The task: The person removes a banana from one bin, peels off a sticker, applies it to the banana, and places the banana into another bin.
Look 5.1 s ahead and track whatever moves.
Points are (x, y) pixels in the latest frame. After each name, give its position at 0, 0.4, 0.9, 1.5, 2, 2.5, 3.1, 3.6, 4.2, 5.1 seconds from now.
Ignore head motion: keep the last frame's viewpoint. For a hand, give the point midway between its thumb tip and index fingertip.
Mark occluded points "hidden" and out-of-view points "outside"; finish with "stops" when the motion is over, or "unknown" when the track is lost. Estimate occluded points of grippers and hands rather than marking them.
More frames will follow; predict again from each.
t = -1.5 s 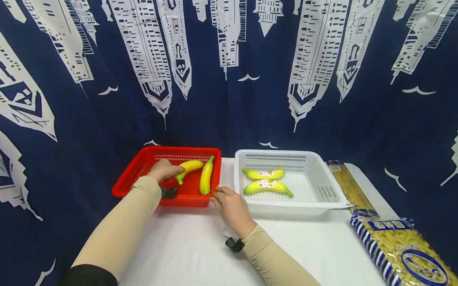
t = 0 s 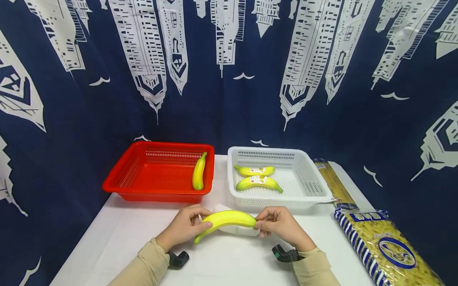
yellow banana: (226, 218) (225, 236) (226, 242) (226, 242) (228, 245) stops
white sticker backing strip: (232, 228) (232, 228) (232, 228) (233, 221) (233, 220) (234, 215) (238, 211) (241, 207) (240, 206) (239, 211)
white printed sticker: hidden hidden hidden hidden hidden hidden (240, 226) (231, 228) (226, 230) (224, 216)
left hand: (218, 221) (218, 237) (218, 244) (220, 238) (225, 226) (230, 215) (229, 211) (236, 225) (233, 225) (224, 217)
right hand: (259, 224) (258, 245) (260, 251) (248, 230) (249, 231) (246, 225) (245, 221) (236, 227) (234, 230) (250, 220)

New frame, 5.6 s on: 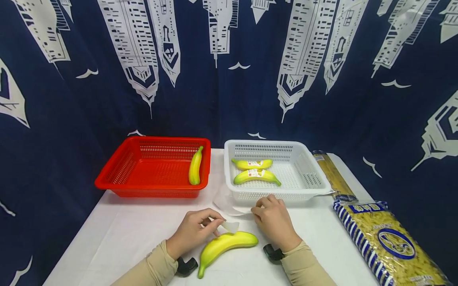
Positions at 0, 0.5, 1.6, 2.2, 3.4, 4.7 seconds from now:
white printed sticker: (230, 226) (233, 220) (233, 216) (227, 225) (226, 238) (227, 233)
left hand: (227, 222) (229, 225) (227, 224) (225, 223) (225, 238) (222, 238)
right hand: (258, 213) (245, 212) (244, 214) (238, 214) (237, 237) (237, 233)

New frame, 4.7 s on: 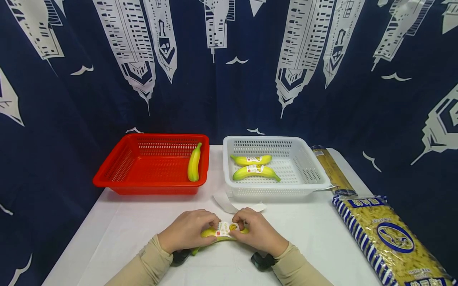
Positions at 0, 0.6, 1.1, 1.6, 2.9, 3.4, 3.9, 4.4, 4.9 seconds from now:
yellow banana: (223, 233) (223, 233) (223, 233) (223, 233) (223, 232) (224, 231) (225, 232) (227, 231) (245, 234)
white printed sticker: (226, 230) (224, 230) (224, 231) (224, 230) (225, 230) (225, 229) (227, 230) (228, 230) (249, 233)
left hand: (221, 235) (225, 235) (226, 233) (225, 233) (225, 232) (227, 231) (225, 233) (225, 235) (229, 191)
right hand: (236, 229) (233, 233) (232, 230) (234, 229) (235, 226) (236, 226) (236, 231) (241, 232) (264, 237)

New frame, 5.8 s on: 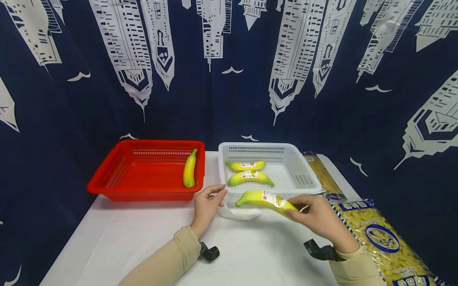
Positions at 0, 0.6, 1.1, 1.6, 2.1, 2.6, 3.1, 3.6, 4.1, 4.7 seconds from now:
yellow banana: (266, 199) (254, 183) (252, 186) (251, 187) (252, 184) (256, 184) stops
white printed sticker: (273, 199) hidden hidden hidden (252, 183) (256, 182) stops
left hand: (231, 188) (230, 189) (231, 190) (231, 190) (230, 187) (196, 155) (186, 149) (192, 169) stops
right hand: (289, 209) (270, 180) (269, 181) (268, 181) (265, 176) (224, 173) (203, 191) (203, 191) (205, 188) (205, 188)

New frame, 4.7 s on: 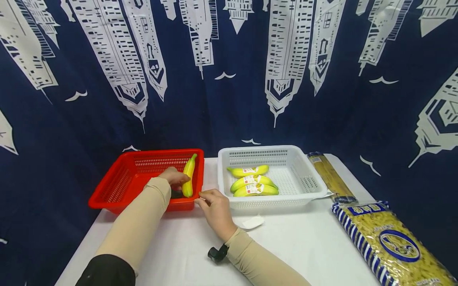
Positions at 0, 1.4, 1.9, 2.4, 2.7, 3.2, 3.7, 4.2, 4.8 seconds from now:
yellow banana: (188, 176) (210, 223) (216, 244) (220, 244) (216, 247) stops
white sticker backing strip: (248, 222) (248, 222) (248, 222) (229, 220) (229, 217) (219, 229) (219, 235) (220, 239) (219, 227)
left hand: (191, 181) (214, 226) (217, 244) (221, 241) (220, 229) (224, 233) (222, 235) (224, 240) (222, 239)
right hand: (201, 197) (240, 215) (246, 249) (248, 226) (246, 225) (230, 233) stops

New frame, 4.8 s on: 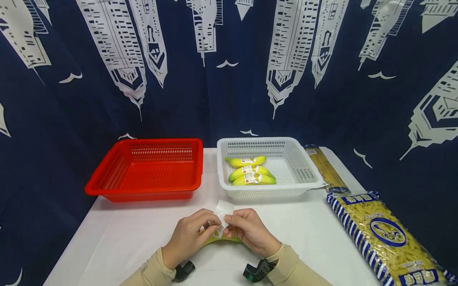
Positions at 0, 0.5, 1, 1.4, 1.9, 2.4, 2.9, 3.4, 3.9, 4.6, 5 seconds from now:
white sticker backing strip: (223, 215) (224, 214) (228, 206) (237, 201) (234, 202) (226, 207) stops
white printed sticker: (218, 230) (218, 230) (218, 218) (213, 210) (218, 214) (220, 224) (219, 230) stops
left hand: (224, 227) (222, 225) (216, 214) (210, 210) (212, 215) (218, 221) (216, 232) (215, 235) (215, 232) stops
right hand: (230, 223) (232, 220) (242, 208) (249, 201) (238, 207) (232, 218) (229, 229) (228, 232) (227, 231) (223, 231) (227, 231)

